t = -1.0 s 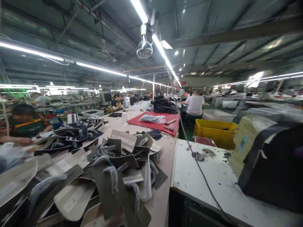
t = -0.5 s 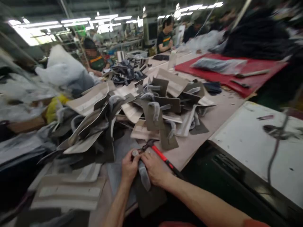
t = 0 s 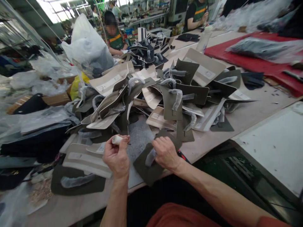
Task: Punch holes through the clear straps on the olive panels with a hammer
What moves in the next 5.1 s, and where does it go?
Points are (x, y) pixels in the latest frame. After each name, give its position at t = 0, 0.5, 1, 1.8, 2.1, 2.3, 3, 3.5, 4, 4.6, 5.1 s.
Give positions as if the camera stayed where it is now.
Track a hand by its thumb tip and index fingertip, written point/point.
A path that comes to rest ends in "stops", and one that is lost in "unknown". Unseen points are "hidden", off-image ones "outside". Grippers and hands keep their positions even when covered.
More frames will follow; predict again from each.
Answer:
claw hammer with red and black handle: (180, 154) (180, 154) (180, 154) (180, 150) (182, 156) (183, 149) (178, 145) (182, 145) (178, 153) stops
white cylindrical hole punch: (118, 140) (137, 140) (146, 138) (151, 139) (152, 140) (153, 141) (153, 143) (153, 141) (152, 142) (163, 172) outside
olive panel with clear strap: (154, 158) (160, 165) (160, 163) (161, 166) (161, 166) (161, 166) (161, 166) (161, 166) (163, 166) (161, 163) (139, 205)
left hand: (127, 137)/(121, 137) (143, 139)/(139, 137) (150, 138)/(148, 136) (154, 142)/(154, 138) (155, 143)/(155, 138) (155, 144)/(156, 138) (155, 144)/(156, 141) (154, 144)/(156, 139) (157, 143)/(155, 139) (162, 176)/(166, 172) outside
right hand: (157, 149)/(153, 147) (155, 160)/(157, 146) (154, 159)/(155, 149) (173, 150)/(174, 145) (176, 154)/(177, 155) (178, 146)/(181, 153) (175, 146)/(181, 151) (178, 145)/(183, 153) (162, 156)/(155, 147) (169, 150)/(164, 146) (158, 146)/(158, 141)

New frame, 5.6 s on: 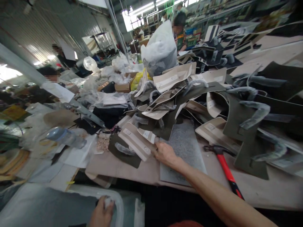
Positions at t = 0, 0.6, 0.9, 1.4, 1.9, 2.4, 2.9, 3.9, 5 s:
claw hammer with red and black handle: (228, 175) (228, 175) (228, 175) (228, 175) (228, 175) (228, 175) (228, 175) (228, 175) (259, 164)
white cylindrical hole punch: (108, 202) (137, 160) (178, 157) (185, 158) (182, 160) (182, 149) (191, 142) (194, 144) (197, 150)
olive panel with clear strap: (136, 142) (156, 159) (197, 177) (200, 180) (204, 168) (200, 174) (204, 176) (203, 179) (203, 179)
left hand: (117, 195)/(115, 196) (142, 157)/(142, 156) (184, 159)/(181, 158) (189, 160)/(187, 163) (190, 160)/(187, 164) (189, 151)/(184, 148) (197, 144)/(192, 139) (199, 147)/(197, 143) (199, 152)/(202, 150)
right hand: (153, 150)/(155, 148) (181, 162)/(180, 166) (193, 186)/(190, 193) (205, 192)/(207, 195) (212, 179)/(207, 177) (212, 171)/(215, 163) (212, 176)/(202, 153) (214, 173)/(204, 163) (259, 167)/(262, 176)

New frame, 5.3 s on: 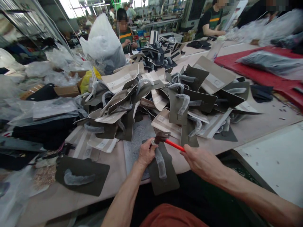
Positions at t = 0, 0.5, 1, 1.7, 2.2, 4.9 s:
white cylindrical hole punch: (154, 144) (155, 144) (148, 139) (134, 142) (147, 138) hidden
olive panel with clear strap: (161, 166) (161, 166) (162, 169) (158, 159) (158, 164) hidden
left hand: (156, 144)/(157, 140) (158, 147)/(158, 142) (153, 141)/(150, 138) (141, 143)/(138, 141) (151, 139)/(149, 136) unknown

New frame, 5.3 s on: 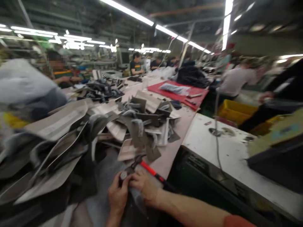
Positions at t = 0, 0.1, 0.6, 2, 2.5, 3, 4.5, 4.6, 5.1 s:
white cylindrical hole punch: (124, 176) (117, 178) (114, 209) hidden hidden (131, 219) (114, 184) (114, 184) (120, 180)
olive panel with clear strap: outside outside outside hidden hidden (131, 199) (139, 208) stops
left hand: (132, 172)/(129, 169) (120, 177)/(115, 177) (123, 208)/(120, 207) unknown
right hand: (132, 190)/(130, 181) (126, 196)/(122, 189) (127, 195)/(123, 189) (126, 211)/(120, 207) unknown

